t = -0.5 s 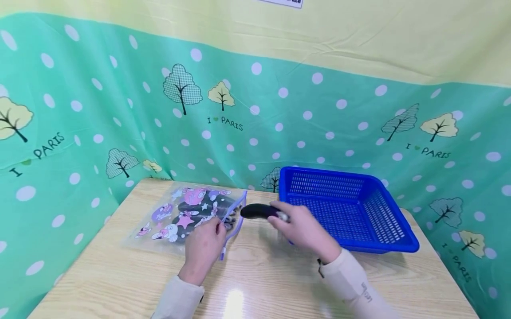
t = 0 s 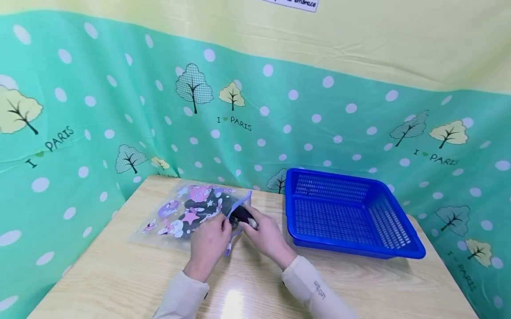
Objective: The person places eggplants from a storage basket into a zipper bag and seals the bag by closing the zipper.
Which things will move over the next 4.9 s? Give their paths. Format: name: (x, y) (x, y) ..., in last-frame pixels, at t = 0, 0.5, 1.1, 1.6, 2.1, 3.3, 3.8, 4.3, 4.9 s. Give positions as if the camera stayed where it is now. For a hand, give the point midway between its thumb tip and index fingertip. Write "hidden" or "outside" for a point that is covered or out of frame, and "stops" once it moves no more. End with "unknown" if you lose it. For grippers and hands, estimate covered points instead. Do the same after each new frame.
clear zipper bag with cartoon prints: (192, 215) (194, 214) (194, 214) (194, 214) (195, 216) (196, 219) (197, 213) (200, 209) (201, 209)
left hand: (223, 225) (224, 225) (223, 225) (224, 226) (230, 234) (231, 259) (218, 223) (208, 212) (205, 207)
right hand: (240, 215) (232, 214) (234, 219) (231, 225) (236, 231) (235, 254) (221, 224) (208, 206) (215, 205)

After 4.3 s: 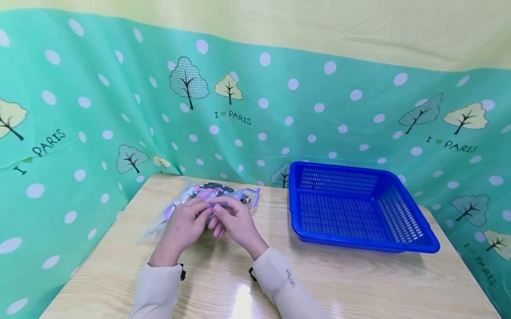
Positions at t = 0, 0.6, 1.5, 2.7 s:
clear zipper bag with cartoon prints: (200, 209) (200, 209) (199, 207) (196, 229)
left hand: (208, 212) (204, 207) (185, 201) (229, 272)
right hand: (208, 206) (215, 204) (236, 203) (241, 213)

